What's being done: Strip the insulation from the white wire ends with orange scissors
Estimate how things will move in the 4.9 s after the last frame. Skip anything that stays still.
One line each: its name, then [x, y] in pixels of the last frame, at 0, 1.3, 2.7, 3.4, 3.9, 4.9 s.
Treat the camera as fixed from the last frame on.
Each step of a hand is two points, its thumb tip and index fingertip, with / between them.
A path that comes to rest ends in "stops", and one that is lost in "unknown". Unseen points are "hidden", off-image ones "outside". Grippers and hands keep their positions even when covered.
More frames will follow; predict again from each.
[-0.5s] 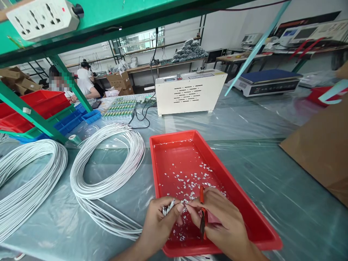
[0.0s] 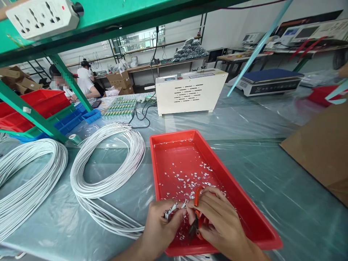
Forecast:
orange-handled scissors: [196, 214] [206, 216] [206, 209] [212, 210] [201, 206] [195, 206]
bunch of white wires: [171, 211] [168, 209] [172, 212] [170, 209] [170, 209] [164, 203]
left hand: [183, 210]/[185, 219] [182, 207]/[189, 216] [186, 215]/[187, 223] [184, 207]/[185, 221] [185, 209]/[192, 219] [176, 198]/[178, 211]
right hand: [206, 214]/[198, 217] [191, 206]/[186, 200] [190, 215]/[192, 212] [190, 211]/[187, 202] [186, 201]/[194, 214] [192, 199]/[201, 206]

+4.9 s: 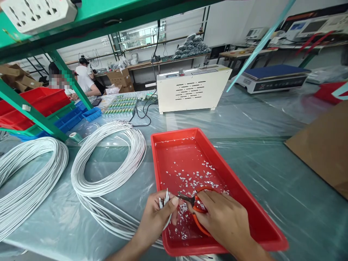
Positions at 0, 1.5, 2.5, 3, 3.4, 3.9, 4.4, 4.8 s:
orange-handled scissors: [197, 205] [197, 206] hidden hidden [207, 231] [205, 201] [196, 213] [197, 213]
left hand: [178, 197]/[179, 211] [177, 196]/[179, 211] [176, 205]/[168, 204] [179, 217]/[169, 211] [180, 214]/[168, 210] [182, 209]/[178, 210] [173, 200]/[174, 210] [178, 204]/[179, 213]

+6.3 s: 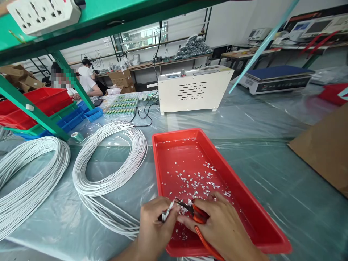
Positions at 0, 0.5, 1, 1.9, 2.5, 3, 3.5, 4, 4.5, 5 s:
orange-handled scissors: [197, 215] [201, 216] [201, 210] [202, 209] [204, 224] [206, 215] [205, 217] [199, 217] [204, 195] [206, 215]
bunch of white wires: [167, 212] [162, 207] [167, 213] [172, 214] [169, 210] [166, 208] [168, 208] [169, 210] [167, 205] [170, 209]
left hand: [177, 209]/[180, 212] [176, 203]/[176, 205] [175, 208]/[177, 210] [179, 209]/[181, 214] [180, 205]/[183, 210] [181, 206]/[185, 215] [183, 207]/[186, 214] [182, 208]/[182, 213] [181, 201]/[182, 212] [184, 208]/[186, 210]
right hand: [185, 214]/[202, 220] [184, 218]/[192, 214] [181, 214]/[182, 205] [185, 209]/[190, 208] [191, 207]/[189, 209] [187, 210]/[182, 200] [189, 206]/[188, 210] [195, 213]/[191, 216] [202, 195]/[201, 195] [190, 204]/[198, 216]

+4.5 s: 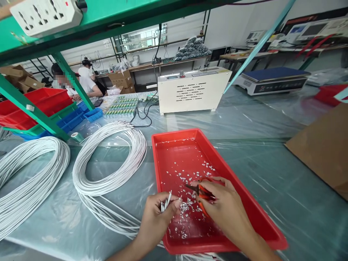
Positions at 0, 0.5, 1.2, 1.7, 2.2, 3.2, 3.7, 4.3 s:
orange-handled scissors: [202, 194] [204, 213] [203, 214] [199, 204] [196, 201] [192, 205] stops
bunch of white wires: [166, 204] [169, 207] [165, 206] [170, 213] [168, 208] [160, 200] stops
left hand: [180, 200]/[181, 210] [183, 206]/[185, 208] [182, 208]/[181, 209] [184, 213]/[183, 215] [187, 212]/[179, 211] [178, 204]/[173, 203] [178, 201]/[174, 204] [176, 197]/[173, 201]
right hand: [201, 194]/[200, 193] [189, 202]/[196, 214] [188, 204]/[189, 209] [188, 206]/[192, 212] [184, 202]/[187, 207] [186, 199]/[193, 203] [186, 199]/[193, 204] [191, 200]/[196, 206]

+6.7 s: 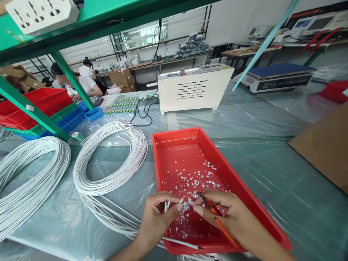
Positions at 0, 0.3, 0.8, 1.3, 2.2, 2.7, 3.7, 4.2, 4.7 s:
orange-handled scissors: hidden [207, 209] [202, 212] [198, 212] [208, 204] [203, 221] [195, 230] stops
bunch of white wires: [167, 207] [168, 211] [160, 209] [161, 209] [175, 231] [160, 211] [152, 207] stops
single white wire: hidden hidden hidden hidden [168, 206] [161, 196] [150, 184] stops
left hand: [182, 205]/[182, 205] [187, 209]/[188, 215] [177, 201]/[176, 203] [179, 204]/[180, 206] [192, 224]/[199, 219] [172, 199]/[178, 208] [161, 192]/[168, 201] stops

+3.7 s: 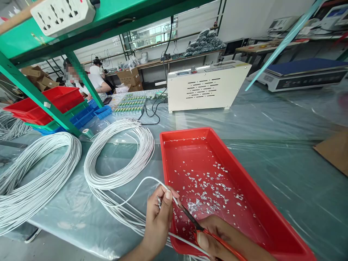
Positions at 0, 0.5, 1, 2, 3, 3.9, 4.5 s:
orange-handled scissors: [203, 231] [203, 231] [203, 231] [206, 220] [203, 224] [213, 216] [216, 212]
bunch of white wires: [160, 204] [160, 205] [160, 204] [165, 209] [167, 212] [167, 206] [171, 204]
single white wire: [158, 181] [157, 182] [157, 181] [159, 193] [162, 202] [165, 197] [170, 197]
left hand: [169, 190]/[176, 199] [170, 191]/[176, 199] [170, 191]/[176, 199] [179, 200]/[181, 208] [184, 203]/[188, 213] [182, 196]/[184, 208] [185, 196]/[186, 203]

